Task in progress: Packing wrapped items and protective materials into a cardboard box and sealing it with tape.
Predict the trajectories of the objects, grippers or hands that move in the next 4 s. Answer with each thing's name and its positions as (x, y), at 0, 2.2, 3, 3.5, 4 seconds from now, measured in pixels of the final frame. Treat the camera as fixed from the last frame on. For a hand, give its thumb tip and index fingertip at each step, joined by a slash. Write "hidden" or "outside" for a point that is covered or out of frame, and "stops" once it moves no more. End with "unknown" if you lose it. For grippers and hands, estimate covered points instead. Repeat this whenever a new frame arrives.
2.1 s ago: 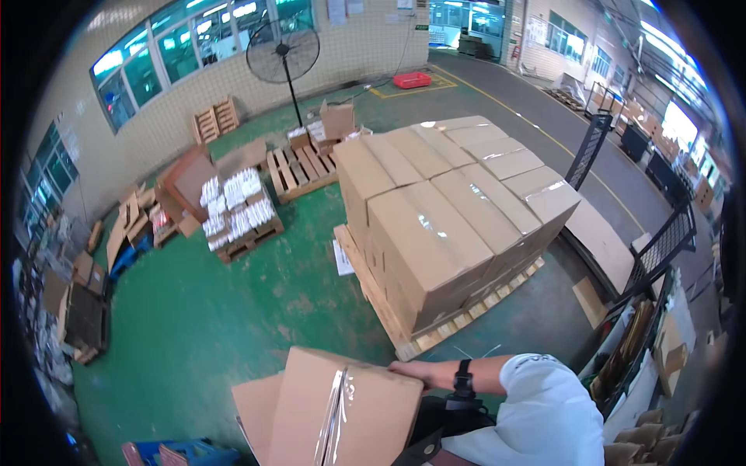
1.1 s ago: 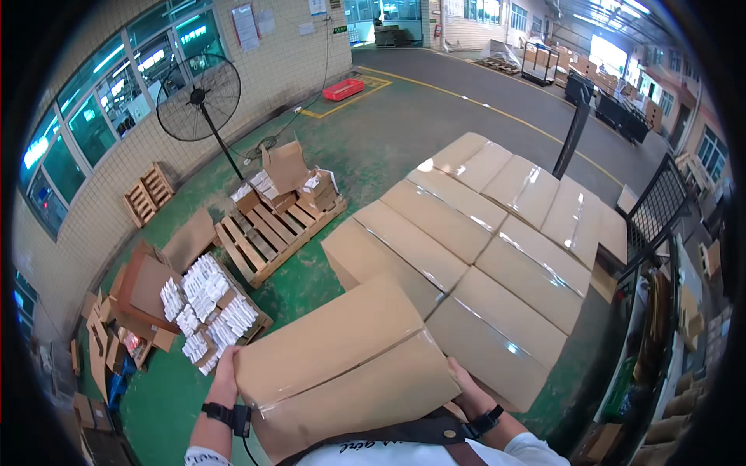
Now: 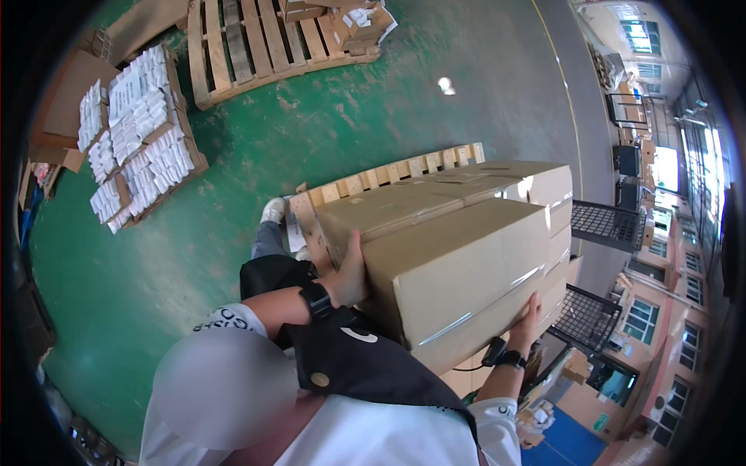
sealed cardboard box: (460, 280) hidden (422, 360) stops
left hand: (359, 229)/(392, 244) (364, 398)/(366, 394) (337, 455)/(341, 447) outside outside
right hand: (537, 296)/(534, 294) (257, 420)/(254, 417) (284, 412)/(290, 401) outside/(266, 465) outside

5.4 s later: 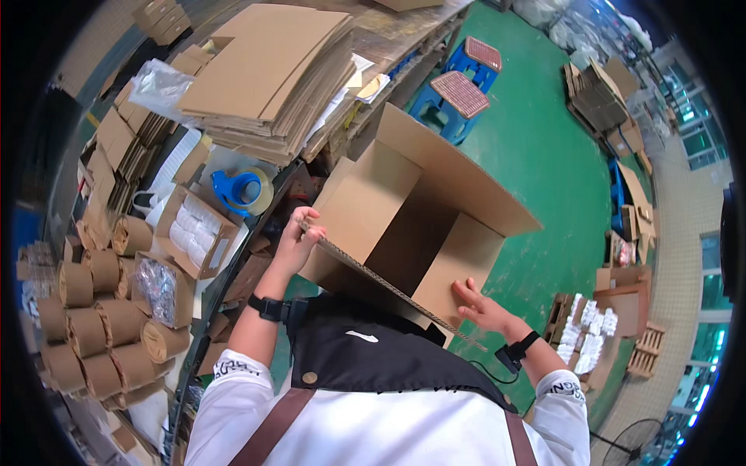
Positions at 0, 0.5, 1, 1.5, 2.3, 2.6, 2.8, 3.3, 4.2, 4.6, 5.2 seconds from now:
folding cardboard carton: (410, 233) (373, 250) (353, 242) (380, 236) (387, 264) (389, 263) (389, 263) (383, 252) (403, 264) (409, 244) (395, 261)
blue tape dispenser: (242, 191) (242, 191) (242, 191) (256, 186) (438, 277) (440, 279) (437, 275) (359, 229) (495, 312) (512, 288) (531, 310)
left hand: (323, 232)/(316, 215) (356, 208)/(322, 185) (352, 219)/(347, 210) (376, 227)/(376, 215) (398, 243)/(398, 241) (412, 246)/(415, 254) (415, 254)/(415, 261) (328, 218)/(321, 220) (343, 190)/(339, 210) (299, 177)/(317, 193) (316, 240)/(307, 224)
right hand: (460, 310)/(458, 283) (421, 247)/(458, 211) (344, 249)/(347, 228) (262, 220)/(268, 201) (459, 279)/(463, 291) (461, 283)/(465, 295) (460, 276)/(461, 290) (371, 216)/(395, 240) (493, 304)/(498, 320) (492, 290)/(496, 296) (535, 315)/(525, 318)

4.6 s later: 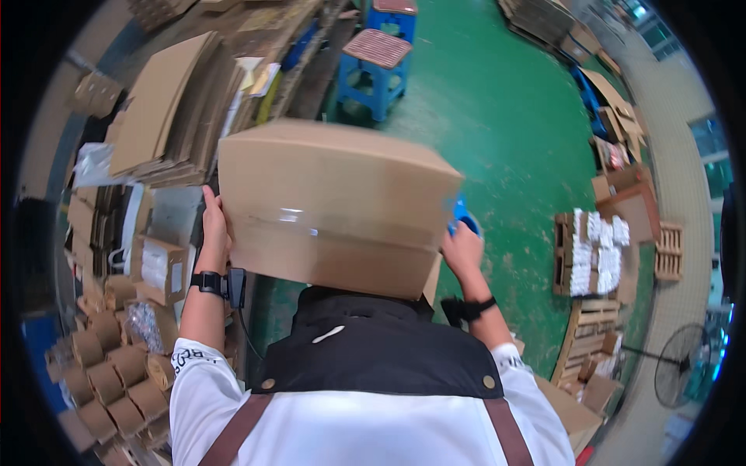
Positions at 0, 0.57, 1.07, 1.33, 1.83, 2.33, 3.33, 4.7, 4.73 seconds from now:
folding cardboard carton: (335, 210) (334, 232) (300, 223) (300, 223) (300, 223) (300, 223) (300, 223) (334, 219) (334, 217)
blue tape dispenser: (462, 219) (481, 236) (175, 205) (172, 216) stops
flat cardboard pad: (161, 103) (161, 103) (161, 103) (161, 103) (132, 99) (414, 247) (323, 209) hidden hidden
cardboard divider insert: (91, 247) (91, 247) (91, 247) (91, 247) (93, 245) (50, 257) (235, 159) (321, 243) (320, 239)
left hand: (209, 189)/(236, 196) (247, 237)/(237, 226) (216, 312)/(226, 288) (85, 258)/(88, 258) (92, 244)/(91, 257) (50, 270)/(51, 267) (243, 185)/(233, 155) (270, 293)/(282, 286) (268, 288)/(279, 281)
right hand: (440, 228)/(451, 234) (491, 242)/(483, 248) (185, 224)/(188, 207) (151, 207)/(143, 174) (116, 145)/(113, 122) (503, 270)/(500, 270) (289, 232)/(320, 157) (345, 232)/(343, 228) (345, 232)/(342, 227)

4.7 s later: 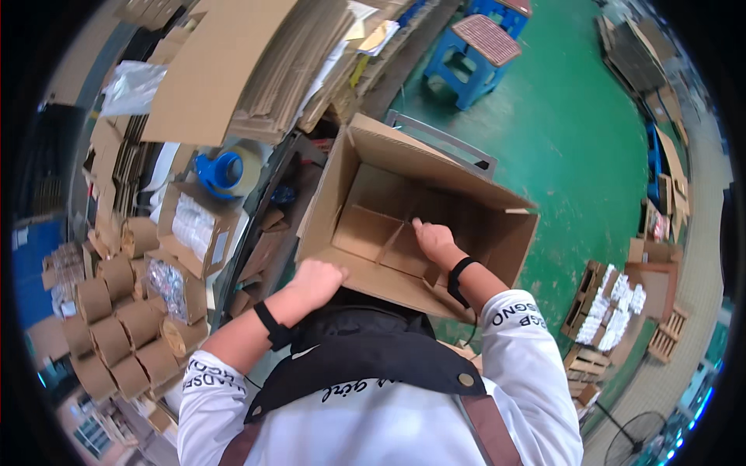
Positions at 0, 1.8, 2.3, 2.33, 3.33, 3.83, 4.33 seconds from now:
folding cardboard carton: (420, 224) (394, 212) stops
cardboard divider insert: (394, 239) (325, 274) (325, 274) (325, 274) (325, 274) (410, 215) (404, 218)
paper-wrapped cylinder: hidden (109, 334) (287, 244) (321, 223) (364, 170) (345, 167) (345, 167)
paper-wrapped cylinder: hidden (100, 380) (135, 346) (139, 343) (323, 214) (327, 206) (333, 207)
left hand: (331, 283)/(343, 277) (108, 384)/(100, 380) (86, 398)/(81, 395) (82, 394)/(75, 390) (341, 246)/(338, 238) (334, 232)/(337, 225) (336, 239)/(338, 226)
right hand: (420, 236)/(417, 229) (125, 351)/(122, 346) (287, 267)/(279, 223) (330, 248)/(324, 208) (358, 196)/(358, 188) (364, 230)/(355, 223) (380, 227)/(364, 213)

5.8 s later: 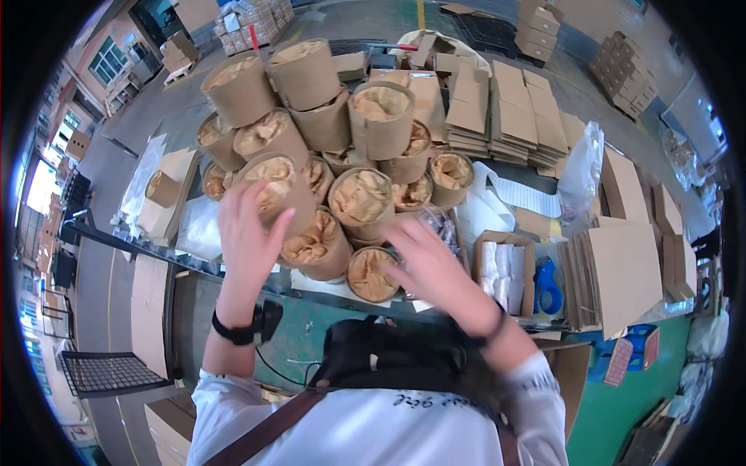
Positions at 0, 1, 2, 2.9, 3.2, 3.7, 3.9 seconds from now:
cardboard divider insert: hidden (533, 419) (505, 400) hidden hidden (522, 399) (522, 399)
paper-wrapped cylinder: (362, 204) (559, 402) (535, 395) stops
paper-wrapped cylinder: (275, 195) (393, 224) (507, 395) hidden hidden (506, 403) (506, 403)
paper-wrapped cylinder: (373, 274) (373, 274) (373, 274) (373, 275) (413, 325) (538, 433) (530, 421)
paper-wrapped cylinder: (317, 246) (317, 246) (317, 246) (312, 240) (321, 246) (342, 234) (479, 321)
left hand: (286, 208)/(266, 191) (369, 249)/(350, 183) (494, 410)/(496, 405) (319, 273)/(305, 250) (330, 273)/(316, 242) (343, 277)/(317, 240) (488, 367)/(477, 321)
right hand: (391, 266)/(388, 234) (562, 414)/(564, 398) (484, 423)/(484, 415) (364, 307)/(374, 292) (406, 358)/(422, 342) (522, 434)/(528, 433) (512, 428)/(514, 426)

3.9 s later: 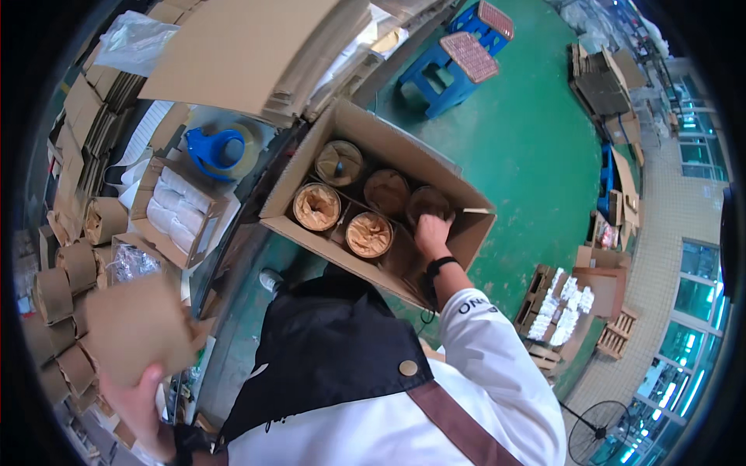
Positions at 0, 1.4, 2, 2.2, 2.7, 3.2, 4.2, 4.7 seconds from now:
folding cardboard carton: (379, 204) (379, 204) (379, 204) (379, 204) (379, 206) (373, 207) (366, 203) (359, 208)
paper-wrapped cylinder: (140, 326) (387, 263) (406, 259) (400, 262) (402, 260) (407, 262) (398, 262) (407, 261)
left hand: (153, 366)/(130, 339) (399, 293)/(402, 280) (336, 263)/(337, 240) (287, 200)/(272, 170) (292, 200)/(276, 183) (283, 194)/(278, 185) (282, 193)/(276, 186) (291, 196)/(285, 188)
right hand: (423, 231)/(424, 225) (406, 260)/(404, 260) (397, 259)/(401, 248) (396, 275)/(396, 256) (378, 276)/(381, 243) (429, 258)/(428, 261) (387, 263)/(392, 230) (388, 276)/(387, 239)

